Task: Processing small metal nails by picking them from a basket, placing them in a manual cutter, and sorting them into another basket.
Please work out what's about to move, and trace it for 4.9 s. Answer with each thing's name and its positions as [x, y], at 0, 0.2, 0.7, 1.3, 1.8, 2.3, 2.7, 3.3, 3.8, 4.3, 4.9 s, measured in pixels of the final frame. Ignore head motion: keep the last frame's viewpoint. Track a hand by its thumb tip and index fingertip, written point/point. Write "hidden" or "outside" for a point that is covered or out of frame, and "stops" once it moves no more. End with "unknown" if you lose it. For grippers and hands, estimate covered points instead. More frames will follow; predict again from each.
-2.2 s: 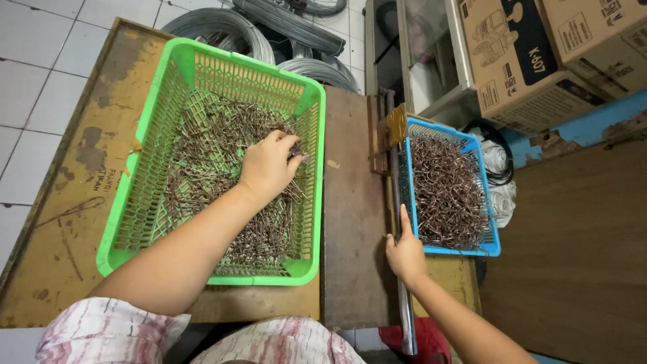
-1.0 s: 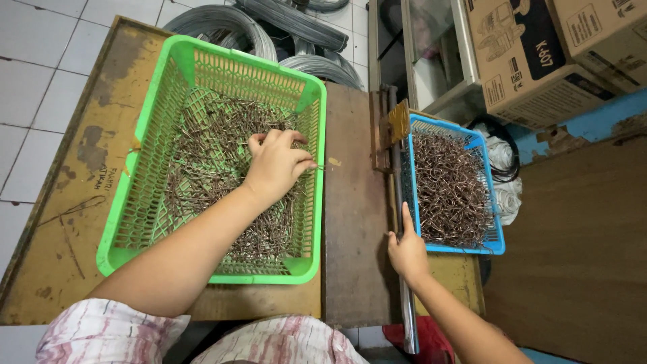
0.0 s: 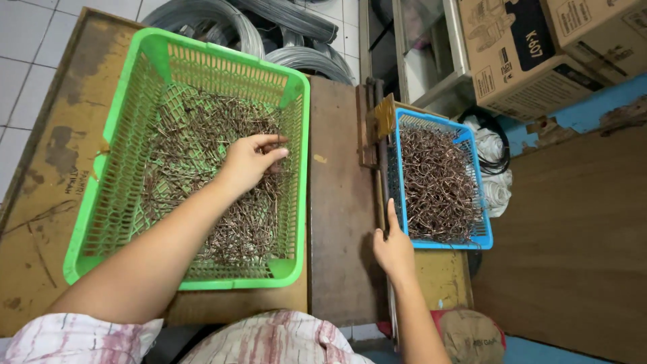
long steel cutter lever: [386, 210] [386, 210] [386, 210] [386, 210] [397, 208] [406, 205] [406, 202] [398, 200] [396, 201] [392, 203] [389, 213]
thin copper-colored nail: [280, 145] [284, 151] [282, 155] [300, 141] [347, 136] [358, 134] [365, 135] stops
left hand: [287, 155]/[286, 139] [284, 155]/[289, 140] [278, 158]/[268, 137] [288, 160]/[289, 137] [337, 138]/[345, 133] [342, 136]/[349, 131] [352, 136]/[357, 131] [358, 134]/[361, 132] [358, 134]/[361, 133] [358, 118]/[348, 102] [437, 203]/[430, 183]
right hand: [376, 232]/[388, 200] [379, 230]/[391, 198] [377, 230]/[391, 198] [377, 234]/[390, 199] [389, 233]/[399, 194] [399, 235]/[406, 196] [398, 233]/[406, 194] [392, 233]/[400, 194] [390, 234]/[399, 196] [393, 235]/[401, 201] [382, 233]/[393, 225]

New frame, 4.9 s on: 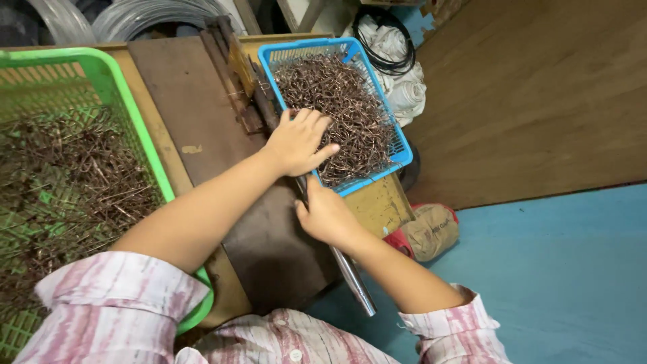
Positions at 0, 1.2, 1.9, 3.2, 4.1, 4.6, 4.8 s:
long steel cutter lever: [297, 176] [296, 179] [293, 173] [293, 173] [317, 141] [303, 161] [299, 170]
thin copper-colored nail: [238, 97] [238, 97] hidden hidden [250, 113] [247, 116] [241, 118]
left hand: [340, 145]/[328, 123] [336, 157]/[332, 128] [332, 156]/[335, 121] [235, 93]/[232, 89] [238, 114]/[238, 111] [230, 119]/[228, 114] [229, 110]/[225, 120]
right hand: [296, 202]/[307, 186] [298, 201]/[308, 191] [298, 198]/[306, 189] [296, 208]/[298, 165] [321, 181]/[314, 127] [307, 205]/[308, 160] [300, 206]/[302, 163]

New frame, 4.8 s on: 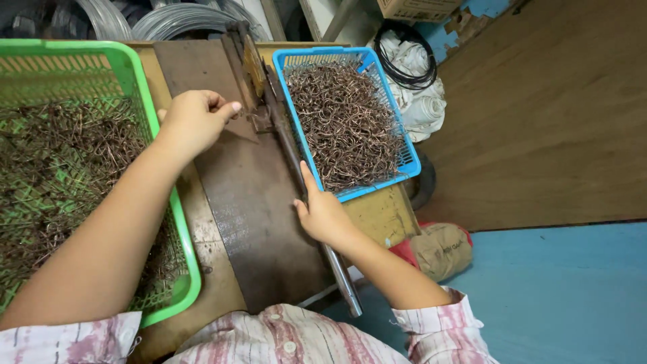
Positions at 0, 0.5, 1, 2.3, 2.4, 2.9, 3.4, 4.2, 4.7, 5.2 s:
thin copper-colored nail: [245, 113] [276, 124] hidden hidden hidden hidden hidden hidden hidden hidden
thin copper-colored nail: hidden hidden hidden hidden hidden hidden hidden [78, 130] [64, 127] [79, 124]
left hand: [235, 105]/[231, 115] [275, 119]/[261, 136] [179, 109]/[117, 71] [168, 205]/[123, 146] [171, 202]/[129, 152] [152, 200]/[141, 152] [113, 178]/[111, 159] [90, 135]/[93, 149] [47, 110]/[86, 118] [80, 115]/[97, 109]
right hand: [297, 205]/[303, 163] [295, 205]/[300, 166] [293, 204]/[300, 164] [302, 195]/[309, 158] [302, 194]/[308, 158] [305, 194]/[310, 158] [300, 197]/[304, 162] stops

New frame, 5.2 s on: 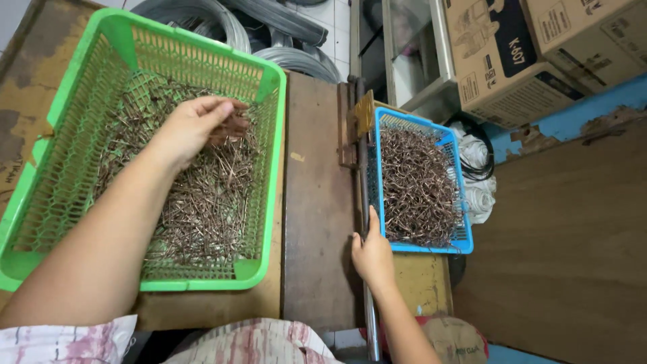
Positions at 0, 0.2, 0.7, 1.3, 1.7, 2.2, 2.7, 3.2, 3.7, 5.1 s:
long steel cutter lever: [365, 207] [365, 207] [365, 207] [368, 208] [387, 205] [391, 200] [386, 197] [383, 195] [381, 196] [370, 214]
thin copper-colored nail: [233, 113] [217, 122] [239, 119] [284, 141] [319, 135] [336, 134] [343, 137] [345, 136] [345, 135] [356, 133]
left hand: [238, 107]/[249, 107] [208, 105]/[225, 112] [237, 120]/[241, 108] [285, 148]/[290, 137] [317, 138]/[321, 135] [333, 135]/[336, 131] [340, 137]/[346, 133] [342, 137]/[348, 133] [343, 137]/[347, 131] [419, 228]/[420, 199]
right hand: [356, 237]/[371, 210] [357, 236]/[372, 209] [359, 235]/[372, 209] [357, 237]/[373, 204] [378, 231]/[391, 194] [378, 234]/[389, 197] [372, 235]/[384, 198] [370, 234]/[383, 198] [370, 235]/[381, 200] [361, 235]/[365, 245]

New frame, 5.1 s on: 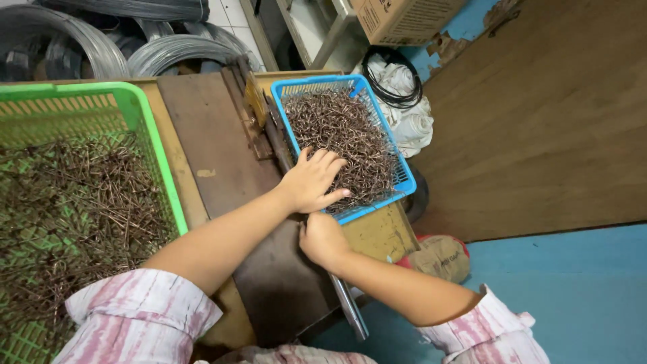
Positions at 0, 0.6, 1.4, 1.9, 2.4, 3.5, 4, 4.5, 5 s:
long steel cutter lever: [299, 200] [297, 198] [298, 200] [296, 196] [294, 195] [306, 187] [296, 194] [298, 195] [292, 192]
thin copper-colored nail: [250, 123] [250, 123] [249, 128] [246, 124] hidden [255, 132] [243, 139] [225, 202] hidden
left hand: [350, 195]/[343, 163] [349, 197]/[346, 164] [251, 139]/[243, 119] [243, 124]/[243, 120] [245, 123]/[241, 119] [250, 135]/[249, 131] [238, 151]/[229, 140] [221, 191]/[219, 190] [242, 136]/[211, 100]
right hand: [302, 221]/[312, 227] [302, 220]/[312, 231] [299, 227]/[307, 207] [300, 228]/[307, 207] [306, 228]/[308, 200] [305, 220]/[315, 180] [297, 228]/[306, 193] stops

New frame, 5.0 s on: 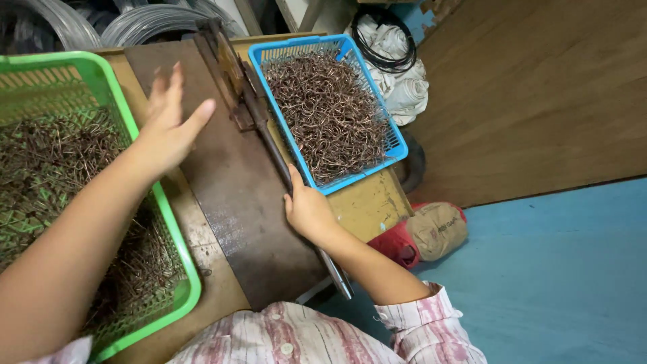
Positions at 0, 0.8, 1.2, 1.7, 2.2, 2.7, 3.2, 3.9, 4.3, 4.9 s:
thin copper-colored nail: hidden hidden hidden hidden hidden hidden hidden [32, 143] [79, 139] [87, 139]
left hand: [212, 101]/[176, 63] [147, 187]/[106, 163] [157, 189]/[122, 170] [162, 224]/[134, 185] [147, 199]/[137, 180] [132, 166]/[137, 164] [121, 152]/[122, 152] [2, 128]/[37, 138] [78, 141]/[79, 127] [83, 139]/[88, 134]
right hand: [287, 197]/[293, 165] [283, 202]/[289, 156] [285, 199]/[289, 156] [289, 196]/[293, 158] [283, 197]/[290, 158] [283, 198]/[292, 159] [288, 195]/[295, 163] [287, 194]/[291, 157] [283, 194]/[283, 155] [281, 193]/[283, 158]

